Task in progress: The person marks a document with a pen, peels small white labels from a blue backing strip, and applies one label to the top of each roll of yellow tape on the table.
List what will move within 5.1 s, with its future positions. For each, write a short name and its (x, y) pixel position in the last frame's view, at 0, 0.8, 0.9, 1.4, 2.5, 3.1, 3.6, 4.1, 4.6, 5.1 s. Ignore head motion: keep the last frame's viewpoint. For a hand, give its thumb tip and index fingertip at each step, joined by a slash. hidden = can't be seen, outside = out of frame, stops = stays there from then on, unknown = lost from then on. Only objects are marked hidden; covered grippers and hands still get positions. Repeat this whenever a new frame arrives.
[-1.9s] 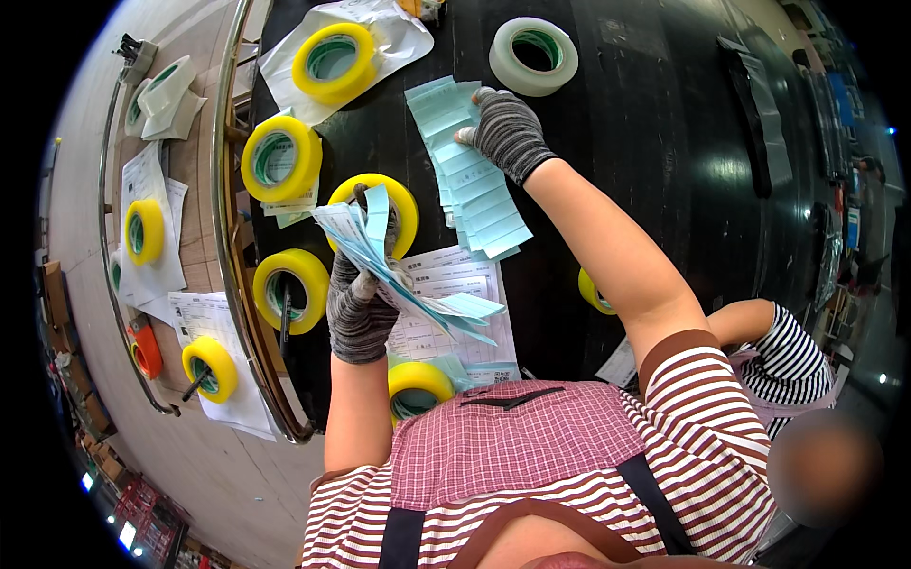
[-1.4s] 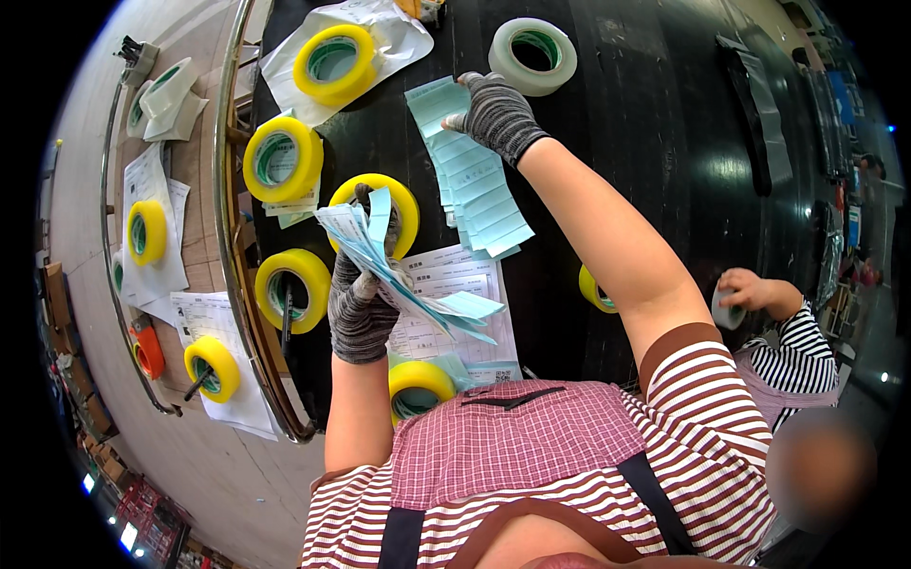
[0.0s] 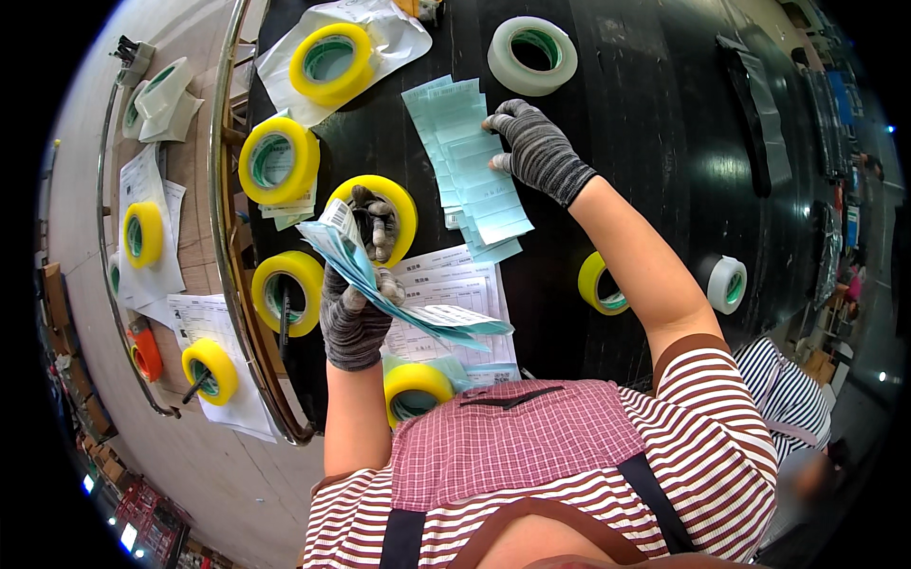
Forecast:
bundle of blue label sheets and slips: (382, 292) (435, 275) (408, 271) (407, 305) (408, 306) (397, 308) (374, 311) (403, 299) (345, 339) (328, 343)
blue label strip: (484, 178) (464, 252) hidden hidden hidden hidden hidden hidden hidden hidden
long blue barcode label strip: hidden hidden hidden (475, 172) (493, 193) (493, 274) (499, 234) (459, 242) hidden hidden
left hand: (354, 298)/(354, 251) (396, 284)/(392, 223) (397, 290)/(395, 232) (361, 307)/(370, 265) (390, 312)/(399, 252) (351, 313)/(365, 286) (312, 301)/(339, 280) (372, 275)/(383, 257) (298, 297)/(322, 300) (287, 304)/(305, 298)
right hand: (496, 160)/(490, 124) (473, 235)/(469, 209) (461, 268)/(452, 238) (492, 138)/(492, 111) (440, 307)/(436, 284) (516, 236)/(497, 176) (542, 215)/(539, 210) (466, 259)/(455, 260) (484, 172)/(483, 127) (471, 322)/(449, 311)

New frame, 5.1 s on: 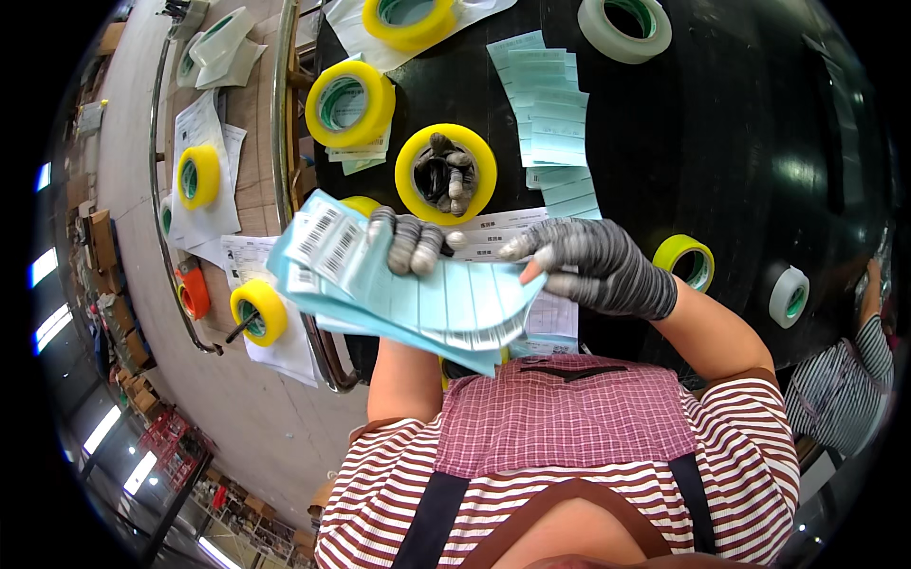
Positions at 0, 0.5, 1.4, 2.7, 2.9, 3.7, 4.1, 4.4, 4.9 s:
bundle of blue label sheets and slips: (391, 292) (393, 255) (532, 337) (493, 258) (487, 269) (492, 280) (465, 259) (390, 283) (292, 300)
long blue backing strip: hidden hidden hidden hidden hidden (549, 123) (549, 123) (548, 134) (608, 176)
short blue barcode label strip: (557, 128) (531, 158) (581, 242) hidden hidden hidden hidden hidden hidden
left hand: (351, 248)/(372, 242) (335, 242)/(347, 231) (509, 347)/(522, 328) (458, 269)/(465, 232) (444, 274)/(456, 216) (460, 275)/(478, 245) (400, 274)/(433, 238) (307, 289)/(333, 254) (242, 333)/(233, 301)
right hand: (546, 286)/(527, 272) (590, 166)/(584, 167) (594, 327)/(581, 286) (559, 90)/(565, 60) (554, 68)/(562, 44) (564, 275)/(555, 248) (548, 130)/(549, 90) (533, 65)/(537, 31) (677, 141)/(671, 112)

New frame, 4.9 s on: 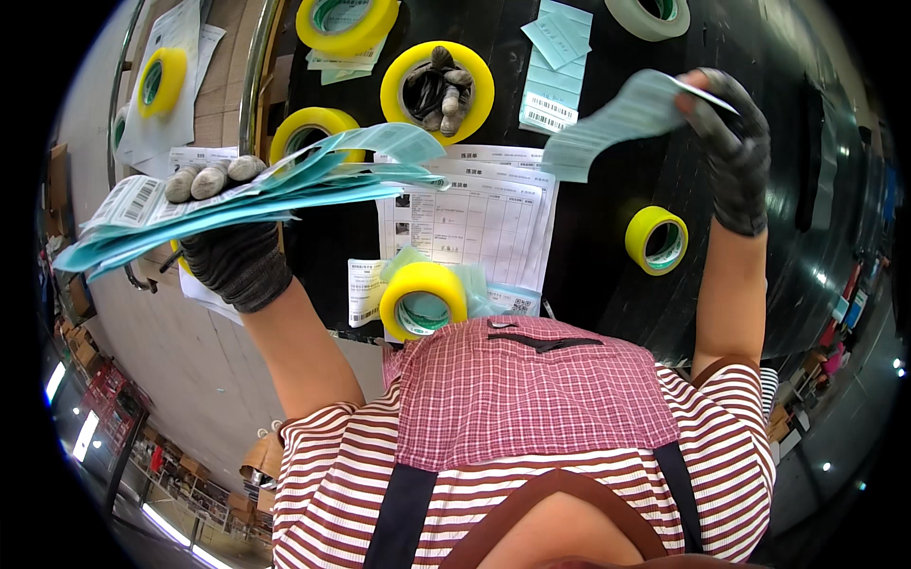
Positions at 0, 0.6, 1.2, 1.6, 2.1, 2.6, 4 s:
bundle of blue label sheets and slips: (242, 199) (219, 236) (233, 228) (248, 213) (283, 208) (420, 139) (400, 315)
long blue backing strip: (619, 121) (539, 290) (498, 245) (498, 245) (498, 245) (498, 245) (542, 190)
small blue label piece: (555, 38) (555, 38) (555, 38) (555, 36) (587, 48) hidden hidden
left hand: (175, 236)/(173, 193) (152, 282)/(145, 252) (171, 272)/(166, 238) (169, 238)/(177, 215) (198, 207)/(215, 192) (385, 168)/(384, 114) (380, 308)/(382, 284)
right hand: (694, 105)/(691, 80) (506, 245)/(497, 232) (514, 122)/(510, 109) (560, 54)/(580, 38) (601, 53)/(606, 51) (510, 136)/(509, 116) (568, 205)/(568, 195)

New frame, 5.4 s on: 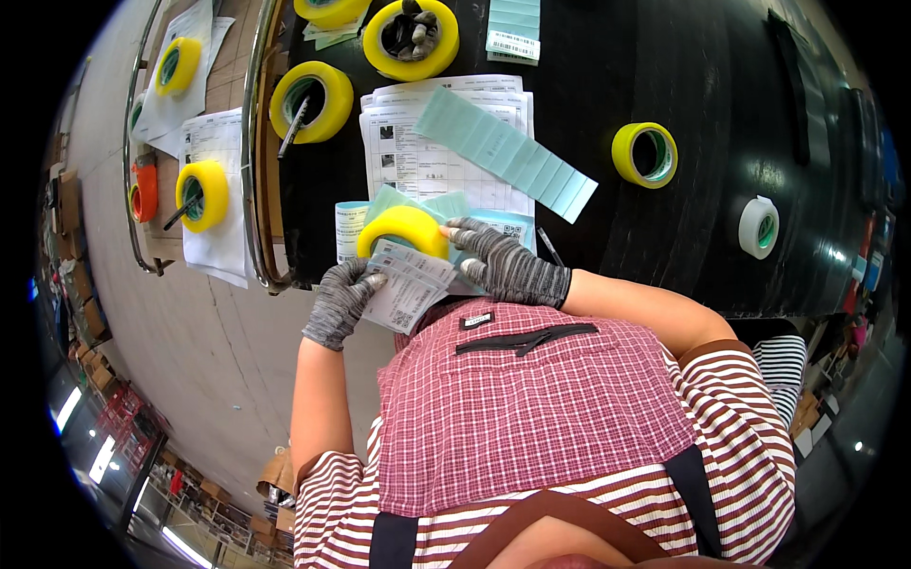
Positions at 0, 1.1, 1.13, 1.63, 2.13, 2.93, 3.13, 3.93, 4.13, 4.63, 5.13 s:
bundle of blue label sheets and slips: (406, 286) (388, 306) (388, 306) (389, 308) (390, 307) (388, 305) (393, 299) (367, 283) (351, 258) (374, 159) (364, 143)
yellow tape roll: (403, 235) (389, 259) (389, 259) (390, 259) (390, 259) (391, 260) (393, 254) (415, 251) stops
long blue backing strip: (505, 154) (505, 154) (505, 154) (505, 154) (505, 154) (492, 144) (492, 143) (454, 190) (480, 199) stops
left hand: (381, 281)/(380, 270) (373, 291)/(372, 273) (373, 291)/(372, 273) (373, 291)/(372, 270) (374, 291)/(372, 269) (375, 290)/(372, 271) (376, 286)/(375, 268) (344, 282)/(343, 265) (325, 266)/(323, 241) (337, 171)/(341, 146) (326, 157)/(330, 132)
right hand: (467, 266)/(442, 232) (467, 239)/(468, 228) (465, 245)/(466, 234) (456, 286)/(457, 279) (459, 278)/(459, 271) (516, 183)/(538, 141) (519, 171)/(531, 150) (485, 199)/(490, 166) (509, 137)/(514, 106) (519, 67)/(531, 50) (516, 98)/(521, 82)

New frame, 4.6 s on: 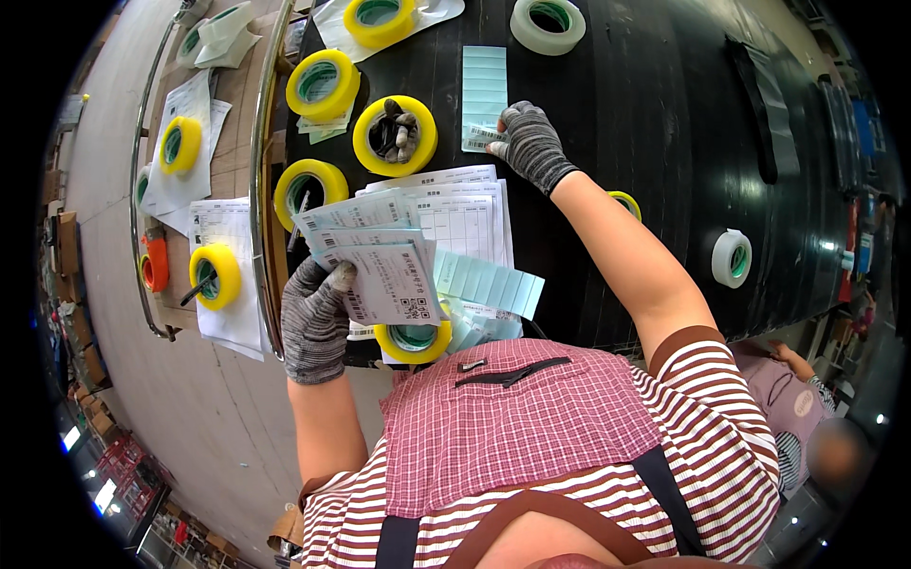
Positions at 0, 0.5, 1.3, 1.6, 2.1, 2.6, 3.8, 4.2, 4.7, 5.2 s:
bundle of blue label sheets and slips: (373, 260) (362, 243) (295, 258) (271, 281) (315, 274) (392, 216) (400, 174) (399, 184) (374, 199) (378, 189)
blue strip with folded barcode end: (484, 97) (483, 109) (486, 106) (526, 166) (460, 284) hidden (471, 231) stops
blue label strip: hidden hidden hidden hidden hidden hidden hidden (456, 121) (494, 114) (476, 62)
left hand: (344, 274)/(344, 248) (332, 259)/(332, 233) (271, 284)/(268, 261) (252, 306)/(250, 287) (285, 294)/(284, 271) (370, 232)/(376, 198) (386, 194)/(388, 172) (378, 192)/(382, 171) (350, 208)/(347, 184) (358, 200)/(356, 176)
right hand: (492, 147)/(502, 128) (491, 180)/(495, 162) (498, 84)/(496, 59) (579, 167)/(550, 74) (440, 242)/(419, 214) (447, 210)/(441, 203) (453, 178)/(440, 185) (481, 144)/(478, 150) (511, 110)/(508, 118) (487, 107)/(492, 97)

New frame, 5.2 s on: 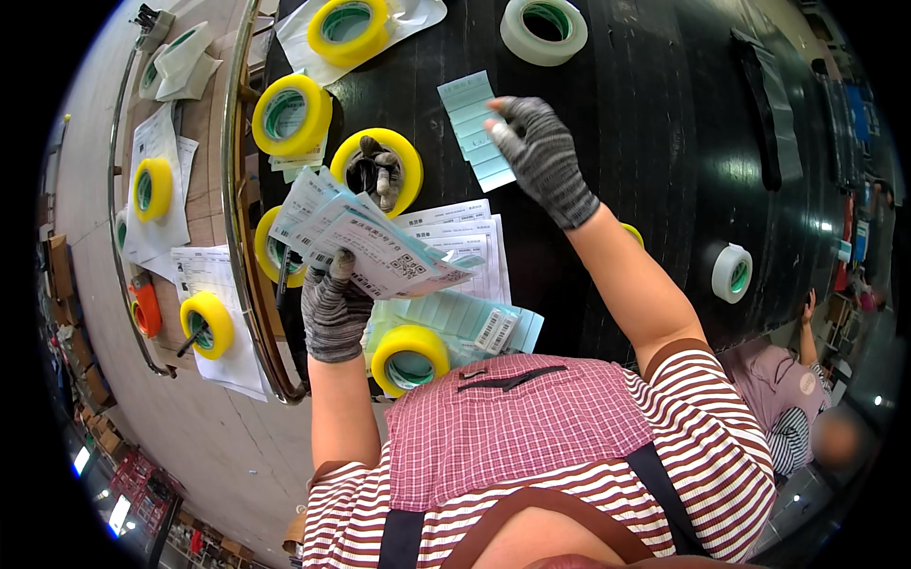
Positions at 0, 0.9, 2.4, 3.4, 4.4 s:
bundle of blue label sheets and slips: (363, 239) (353, 243) (382, 221) (366, 276) (353, 243)
short blue label sheet: hidden (469, 152) (487, 122) hidden hidden
creased blue label strip: hidden hidden (446, 177) (451, 186) (466, 175)
left hand: (343, 258)/(339, 222) (327, 257)/(322, 224) (360, 242)/(358, 205) (347, 287)/(364, 238) (327, 263)/(329, 225)
right hand: (478, 137)/(483, 120) (501, 151)/(490, 153) (481, 173)/(479, 175) (479, 151)/(477, 150) (501, 148)/(488, 149)

